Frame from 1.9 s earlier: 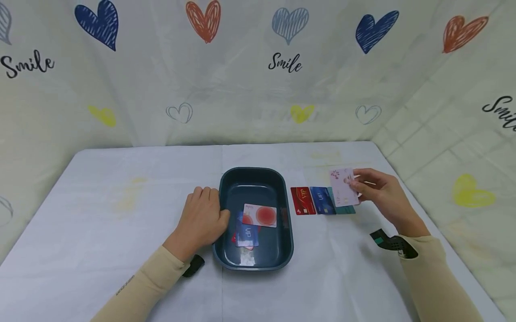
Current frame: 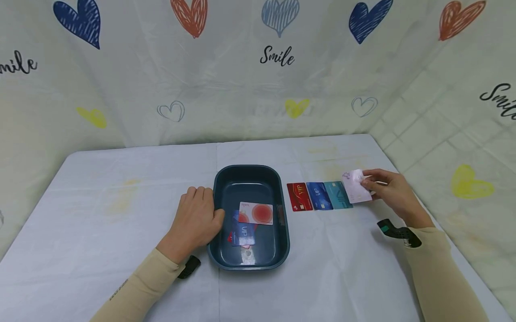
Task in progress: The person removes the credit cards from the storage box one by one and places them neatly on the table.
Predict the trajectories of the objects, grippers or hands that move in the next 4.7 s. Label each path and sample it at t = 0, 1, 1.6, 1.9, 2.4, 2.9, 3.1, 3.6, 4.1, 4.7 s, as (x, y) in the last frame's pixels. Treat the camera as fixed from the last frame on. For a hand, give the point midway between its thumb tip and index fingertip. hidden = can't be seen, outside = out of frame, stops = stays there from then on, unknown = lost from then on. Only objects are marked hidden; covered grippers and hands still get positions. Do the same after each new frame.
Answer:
right hand: (369, 177) (372, 181) (369, 183) (370, 185) (369, 186) (370, 187) (370, 187) (370, 186) (367, 182) (346, 183)

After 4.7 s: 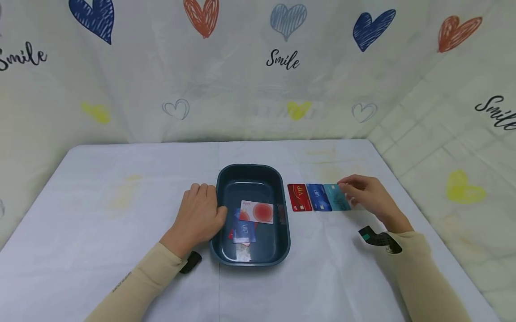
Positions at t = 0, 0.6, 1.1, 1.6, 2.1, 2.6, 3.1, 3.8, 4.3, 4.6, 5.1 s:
right hand: (346, 185) (321, 186) (303, 188) (284, 192) (270, 195) (260, 200) (258, 204) (257, 211) stops

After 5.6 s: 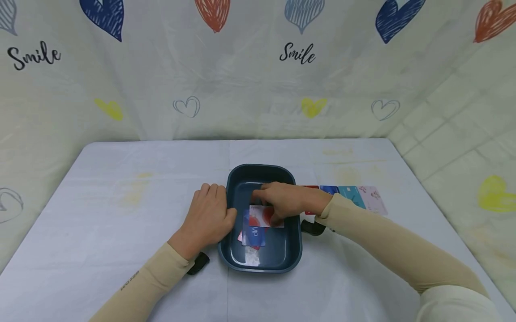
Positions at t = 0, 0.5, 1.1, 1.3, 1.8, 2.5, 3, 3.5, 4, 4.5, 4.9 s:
white card with red circles: (266, 216) (266, 218) (265, 222) (264, 223) (263, 224) (263, 222) (264, 222) (269, 223) (275, 223) (283, 225) (287, 223)
right hand: (267, 214) (267, 216) (266, 212) (266, 211) (266, 211) (267, 209) (270, 208) (276, 208) (283, 208) (292, 208) (298, 208)

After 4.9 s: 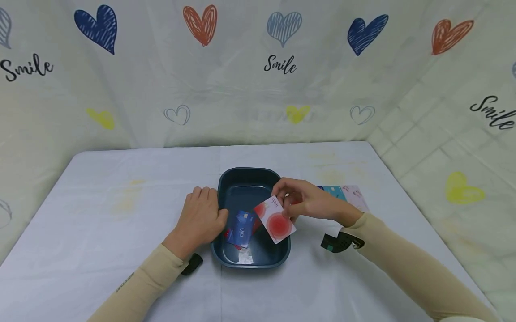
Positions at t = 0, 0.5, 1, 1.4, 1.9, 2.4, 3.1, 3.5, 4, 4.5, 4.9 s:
white card with red circles: (275, 220) (284, 216) (294, 215) (302, 216) (305, 219) (308, 221) (309, 225) (309, 227) (310, 228) stops
right hand: (284, 205) (295, 201) (308, 202) (316, 206) (320, 208) (322, 211) (322, 215) stops

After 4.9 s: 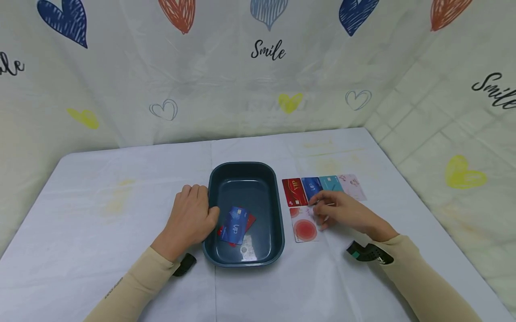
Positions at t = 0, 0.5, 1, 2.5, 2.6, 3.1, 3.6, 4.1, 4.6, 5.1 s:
right hand: (319, 208) (320, 204) (317, 201) (286, 198) (283, 198) (268, 201) (254, 205) (242, 207) (239, 210) (239, 214)

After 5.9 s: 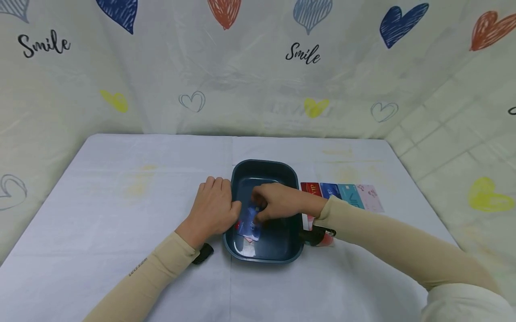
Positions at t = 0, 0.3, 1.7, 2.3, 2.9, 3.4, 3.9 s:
right hand: (259, 212) (255, 212) (253, 213) (254, 208) (256, 206) (260, 203) (262, 201)

